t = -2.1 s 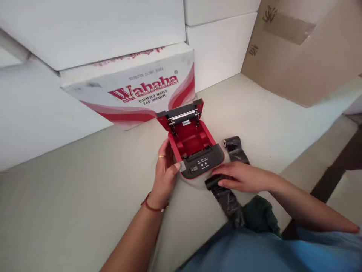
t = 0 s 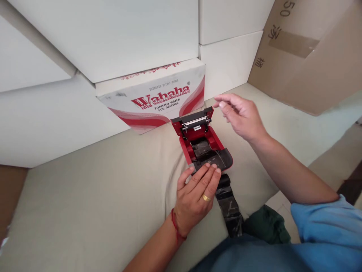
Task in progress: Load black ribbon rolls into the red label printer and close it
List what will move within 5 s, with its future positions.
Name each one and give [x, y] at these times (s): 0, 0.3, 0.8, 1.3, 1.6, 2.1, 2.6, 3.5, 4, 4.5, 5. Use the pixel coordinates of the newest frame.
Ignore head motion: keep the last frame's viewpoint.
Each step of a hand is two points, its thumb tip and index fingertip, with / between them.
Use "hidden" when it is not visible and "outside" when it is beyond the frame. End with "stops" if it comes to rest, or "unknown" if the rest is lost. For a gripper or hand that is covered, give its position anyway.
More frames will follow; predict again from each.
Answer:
red and black label printer: [204, 147] [204, 151] [204, 149] [204, 151] [203, 151] [194, 143] [194, 143] [188, 135] [176, 130] [183, 136] [173, 130]
black ribbon roll: [203, 152] [205, 154] [209, 162] [209, 156] [209, 156] [209, 156] [201, 155] [174, 133] stops
left hand: [209, 181]/[220, 172] [210, 184]/[224, 177] [212, 189]/[225, 177] [182, 171]/[192, 156] [188, 173]/[192, 155] [193, 170]/[184, 146] [184, 154]/[168, 133] [178, 133]/[172, 122] [167, 125]/[165, 120] [172, 133]/[170, 128] [155, 139]/[155, 129]
right hand: [216, 103]/[211, 101] [209, 113]/[199, 112] [224, 149]/[211, 150] [224, 148]/[213, 148] [230, 135]/[218, 135] [217, 132]/[205, 120] [219, 165]/[207, 154] [208, 130]/[199, 119] [191, 121]/[187, 115] [198, 133]/[194, 123] [197, 129]/[190, 122]

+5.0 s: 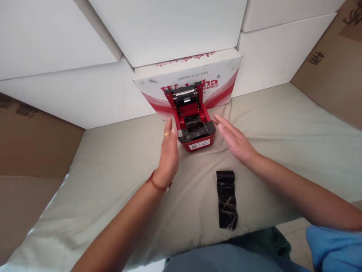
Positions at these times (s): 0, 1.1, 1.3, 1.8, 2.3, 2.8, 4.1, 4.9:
black ribbon roll: [227, 196] [227, 196] [227, 196] [227, 196] [227, 196] [227, 196] [195, 123] [187, 123]
black ribbon roll: [194, 125] [194, 125] [194, 125] [197, 128] [219, 116] [234, 144] [235, 149] [235, 149]
left hand: [174, 129]/[177, 118] [197, 192]/[203, 195] [163, 143]/[165, 150] [170, 112]/[172, 116] [175, 115]/[177, 117] [175, 115]/[177, 116] [175, 114]/[177, 116] [162, 107]/[164, 109]
right hand: [217, 127]/[212, 118] [235, 126]/[227, 127] [197, 116]/[191, 118] [198, 120]/[195, 118] [215, 111]/[216, 109] [238, 150]/[233, 147] [195, 114]/[188, 112] [205, 146]/[192, 132]

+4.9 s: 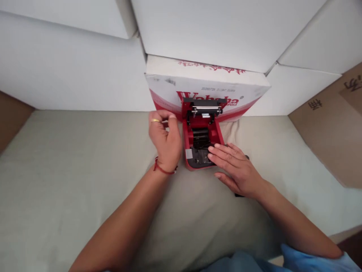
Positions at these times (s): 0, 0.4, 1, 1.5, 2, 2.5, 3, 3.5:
black ribbon roll: [201, 144] [203, 140] [202, 141] [202, 141] [205, 154] [223, 178] stops
left hand: [171, 114]/[174, 118] [212, 162]/[216, 160] [204, 165]/[215, 161] [203, 164]/[216, 161] [203, 164]/[216, 161] [181, 145]/[182, 121] [187, 148]/[175, 115] [190, 152]/[183, 122]
right hand: [215, 173]/[205, 156] [243, 134]/[230, 123] [225, 118]/[212, 98] [229, 108]/[208, 101] [226, 144]/[210, 141] [223, 146]/[210, 143] [219, 169]/[212, 157] [220, 144]/[211, 146]

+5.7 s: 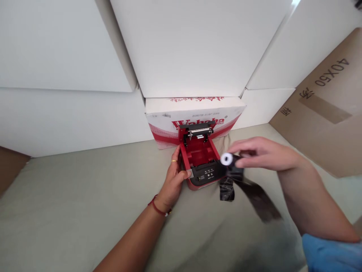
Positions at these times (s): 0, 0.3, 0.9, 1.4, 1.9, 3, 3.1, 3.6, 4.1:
black ribbon roll: [242, 174] [202, 161] [200, 167] [203, 159] [205, 161] [219, 165] stops
left hand: [190, 169]/[182, 144] [190, 171]/[183, 144] [191, 170]/[184, 144] [205, 189]/[211, 172] [206, 189]/[220, 181] [181, 171]/[193, 164] [183, 170]/[193, 164] [189, 168]/[183, 144] [191, 168]/[181, 143]
right hand: [236, 166]/[226, 162] [202, 151]/[198, 148] [201, 169]/[190, 163] [220, 185]/[206, 175] [222, 115]/[206, 122] [223, 160]/[211, 157] [223, 162]/[211, 158] [223, 180]/[212, 173] [228, 173]/[218, 176]

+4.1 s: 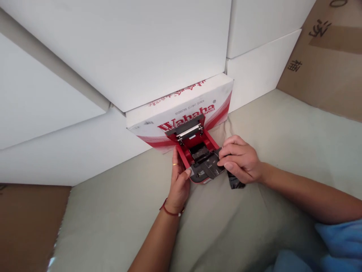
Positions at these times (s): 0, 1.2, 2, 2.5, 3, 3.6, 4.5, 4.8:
black ribbon roll: [236, 181] [236, 181] [254, 162] [200, 153] [200, 157] [196, 157] [206, 162] [208, 163]
black ribbon roll: [205, 159] [247, 161] [266, 183] stops
left hand: [190, 167]/[177, 144] [188, 166]/[179, 143] [189, 167]/[180, 143] [189, 167]/[177, 145] [190, 166]/[178, 144] [208, 182]/[211, 172] [209, 179]/[219, 171] [208, 179]/[216, 171]
right hand: [224, 164]/[216, 169] [242, 156]/[238, 153] [246, 159]/[239, 153] [200, 147]/[192, 146] [196, 154]/[190, 152] [219, 186]/[202, 175] [213, 134]/[200, 138] [217, 150]/[206, 152]

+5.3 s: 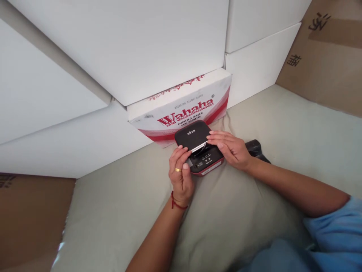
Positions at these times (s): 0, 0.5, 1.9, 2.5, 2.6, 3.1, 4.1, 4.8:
black ribbon roll: [201, 152] [201, 152] [201, 152] [200, 150] [200, 146] [245, 183] [244, 193] [244, 193]
black ribbon roll: [257, 153] [257, 153] [257, 153] [257, 153] [257, 153] [257, 153] [205, 155] [201, 150]
left hand: [184, 163]/[192, 152] [184, 161]/[190, 154] [187, 159]/[178, 138] [187, 159]/[179, 138] [188, 159]/[179, 138] [187, 158]/[179, 138] [187, 158]/[179, 138] [205, 168]/[208, 160]
right hand: [218, 143]/[204, 143] [218, 141]/[204, 141] [202, 136]/[206, 145] [204, 143]/[199, 142] [207, 142]/[200, 141] [244, 165]/[241, 164] [205, 142]/[196, 139] [198, 140]/[193, 140]

